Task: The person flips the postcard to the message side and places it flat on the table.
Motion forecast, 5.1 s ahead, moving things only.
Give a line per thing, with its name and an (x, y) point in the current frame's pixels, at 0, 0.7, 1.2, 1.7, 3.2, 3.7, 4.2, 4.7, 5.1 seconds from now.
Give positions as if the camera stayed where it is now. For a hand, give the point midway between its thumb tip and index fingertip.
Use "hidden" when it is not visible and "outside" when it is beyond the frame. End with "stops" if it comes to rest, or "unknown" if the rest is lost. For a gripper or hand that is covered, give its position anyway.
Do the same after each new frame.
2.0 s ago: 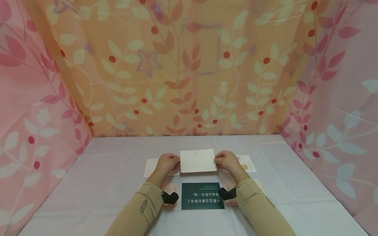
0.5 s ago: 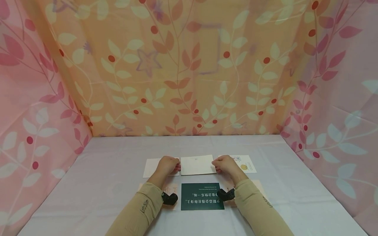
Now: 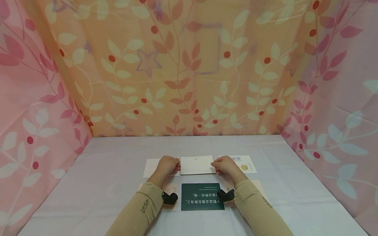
left hand: (178, 163) (178, 164) (179, 163) (182, 160) (204, 161) (213, 164) (217, 165) stops
right hand: (211, 166) (211, 166) (212, 165) (215, 162) (240, 160) (252, 161) (255, 162) (252, 162) (252, 163)

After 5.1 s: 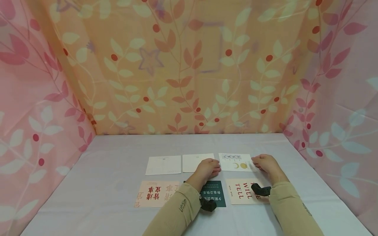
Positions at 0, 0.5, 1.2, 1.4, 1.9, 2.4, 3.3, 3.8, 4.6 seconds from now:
white postcard with sun and moon drawing: (237, 162) (237, 162) (237, 163) (237, 162) (237, 162) (236, 160) (233, 157) stops

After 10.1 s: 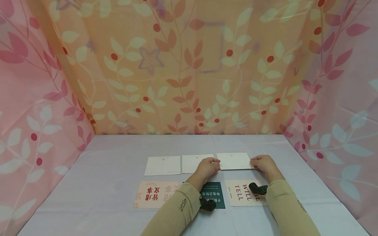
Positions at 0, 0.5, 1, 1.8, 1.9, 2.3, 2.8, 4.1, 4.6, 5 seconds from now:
left hand: (219, 164) (219, 164) (218, 163) (220, 165) (220, 166) (222, 170) (224, 177) (225, 184) stops
right hand: (251, 163) (250, 163) (251, 162) (254, 161) (254, 162) (257, 167) (263, 173) (266, 178) stops

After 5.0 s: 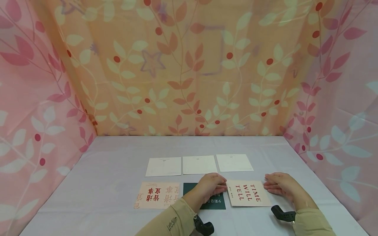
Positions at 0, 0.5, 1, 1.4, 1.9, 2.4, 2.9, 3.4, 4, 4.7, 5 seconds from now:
cream TIME WILL TELL postcard: (247, 193) (248, 192) (249, 192) (248, 192) (247, 187) (246, 185) (246, 180) (246, 177) stops

